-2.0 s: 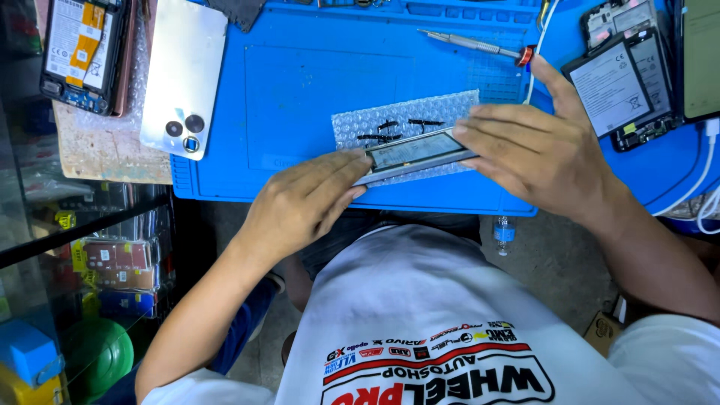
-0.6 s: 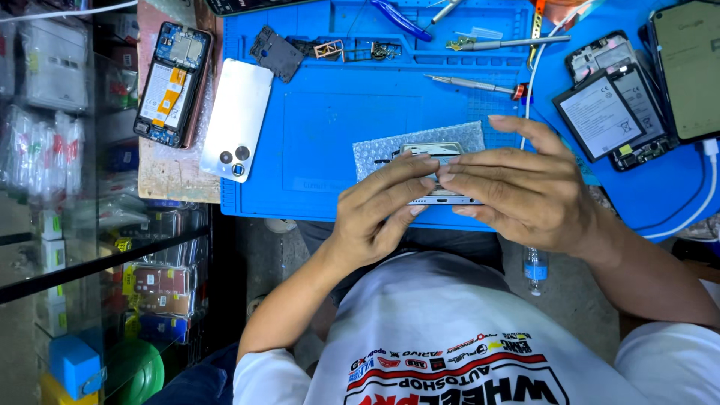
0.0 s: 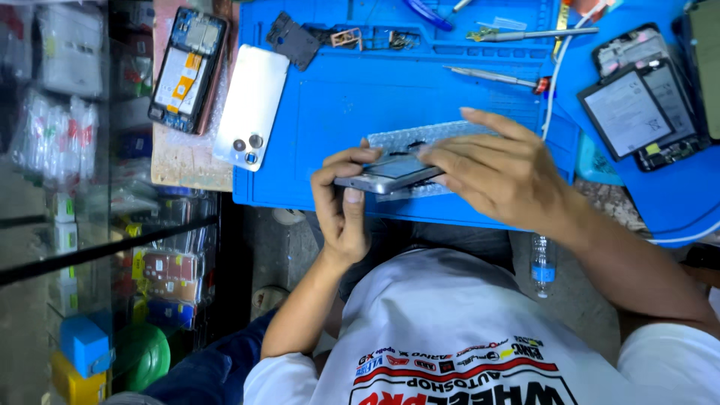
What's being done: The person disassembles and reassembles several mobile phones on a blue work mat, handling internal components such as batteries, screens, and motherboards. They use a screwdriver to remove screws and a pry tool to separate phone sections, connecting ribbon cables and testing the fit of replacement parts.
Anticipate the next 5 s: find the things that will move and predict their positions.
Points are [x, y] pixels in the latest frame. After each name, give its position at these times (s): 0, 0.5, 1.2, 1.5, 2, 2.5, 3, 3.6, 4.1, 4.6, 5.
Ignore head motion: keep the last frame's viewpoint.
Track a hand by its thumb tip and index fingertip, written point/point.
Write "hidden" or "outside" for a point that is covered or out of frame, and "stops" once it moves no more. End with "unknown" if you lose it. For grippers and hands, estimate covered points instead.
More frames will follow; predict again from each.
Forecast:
silver smartphone with back removed and battery exposed: [396, 171] [400, 168] [420, 174] [422, 172] [428, 166] [421, 170] [430, 167] [423, 188] [390, 195] [380, 193] [398, 165]
left hand: [357, 183]/[356, 164] [382, 184]/[384, 164] [403, 194]/[414, 169] [397, 197]/[413, 175] [406, 171]/[414, 163] [404, 176]/[408, 157] [409, 191]/[422, 165] [400, 202]/[399, 179] [368, 221]/[365, 205] [337, 220]/[331, 201] [361, 144]/[372, 123]
right hand: [434, 177]/[423, 152] [409, 188]/[397, 158] [449, 178]/[436, 155] [445, 179]/[436, 162] [441, 164]/[443, 174] [429, 176]/[429, 163] [461, 197]/[462, 174] [449, 222]/[450, 202] [408, 229]/[401, 195] [403, 214]/[400, 163] [425, 208]/[440, 185]

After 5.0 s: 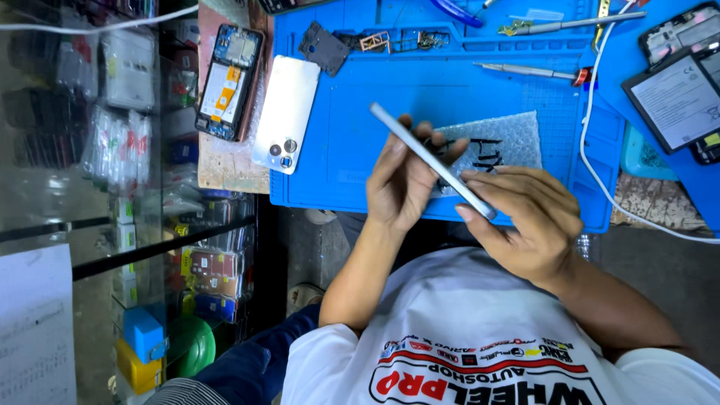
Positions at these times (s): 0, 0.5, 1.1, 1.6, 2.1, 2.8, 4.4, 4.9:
silver smartphone with back removed and battery exposed: [432, 161] [468, 125] [464, 120] [441, 144] [460, 117] [445, 160] [451, 168] [451, 168]
left hand: [398, 142]/[409, 122] [431, 105]/[448, 108] [419, 109]/[415, 90] [436, 156]/[434, 112] [442, 105]/[472, 94] [436, 167]/[440, 113] unknown
right hand: [457, 203]/[472, 179] [474, 190]/[495, 140] [503, 189]/[516, 144] [472, 198]/[445, 197] [485, 161]/[458, 161] [524, 202]/[520, 194] [495, 170]/[511, 164] [488, 222]/[503, 213]

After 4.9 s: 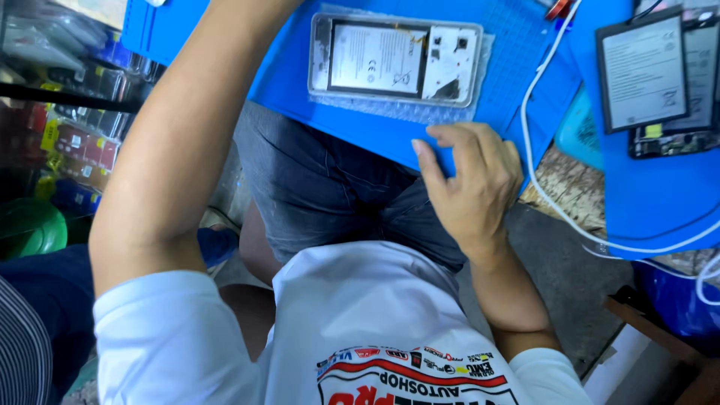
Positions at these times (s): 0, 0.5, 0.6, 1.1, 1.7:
silver smartphone with back removed and battery exposed: [395, 61] [395, 61] [395, 61] outside [364, 35]
right hand: [418, 143]/[435, 133] [422, 155]/[435, 142] [422, 143]/[436, 128] [375, 108]/[413, 36] [396, 115]/[397, 40]

